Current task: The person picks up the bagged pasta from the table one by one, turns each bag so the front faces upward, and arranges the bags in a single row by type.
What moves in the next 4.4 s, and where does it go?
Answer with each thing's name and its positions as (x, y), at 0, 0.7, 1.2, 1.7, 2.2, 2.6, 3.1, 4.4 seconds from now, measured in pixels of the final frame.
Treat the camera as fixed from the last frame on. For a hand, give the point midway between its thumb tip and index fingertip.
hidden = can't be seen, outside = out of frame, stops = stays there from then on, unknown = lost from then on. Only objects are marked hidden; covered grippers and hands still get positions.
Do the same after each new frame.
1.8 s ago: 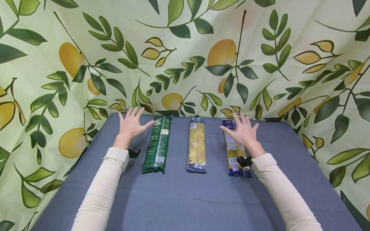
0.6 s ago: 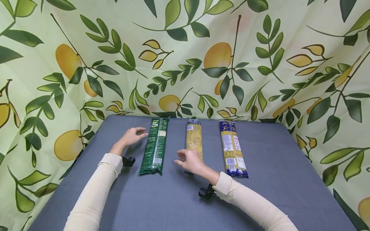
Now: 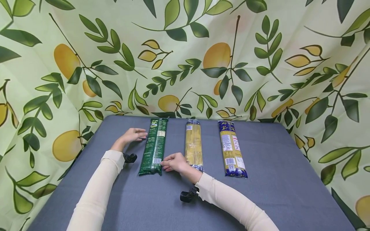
green pasta bag: (154, 146) (155, 146) (155, 145) (156, 145) (156, 146) (157, 144) (159, 140) (163, 142)
left hand: (146, 132) (150, 135) (150, 134) (153, 133) (154, 133) (154, 129) (155, 125) (161, 127)
right hand: (162, 164) (161, 163) (161, 163) (163, 163) (164, 165) (166, 164) (164, 159) (169, 161)

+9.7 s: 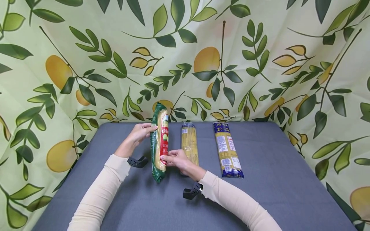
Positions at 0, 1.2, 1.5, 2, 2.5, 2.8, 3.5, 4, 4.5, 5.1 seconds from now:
green pasta bag: (160, 142) (160, 145) (159, 143) (160, 144) (159, 148) (158, 148) (155, 150) stops
left hand: (158, 127) (158, 131) (157, 129) (157, 131) (160, 134) (158, 135) (155, 135) (151, 137) stops

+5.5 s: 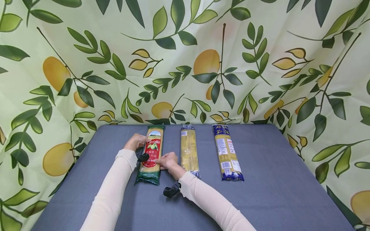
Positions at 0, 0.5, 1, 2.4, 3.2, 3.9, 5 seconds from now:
left hand: (151, 141) (149, 141) (146, 137) (166, 140) (180, 144) (183, 146) (187, 144)
right hand: (156, 163) (158, 163) (161, 159) (189, 160) (200, 167) (197, 168) (197, 169)

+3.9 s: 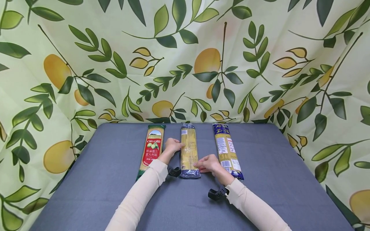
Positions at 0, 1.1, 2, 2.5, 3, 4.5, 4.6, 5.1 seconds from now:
left hand: (183, 145) (187, 143) (191, 138) (190, 136) (190, 136) (191, 136) (191, 136) (194, 137)

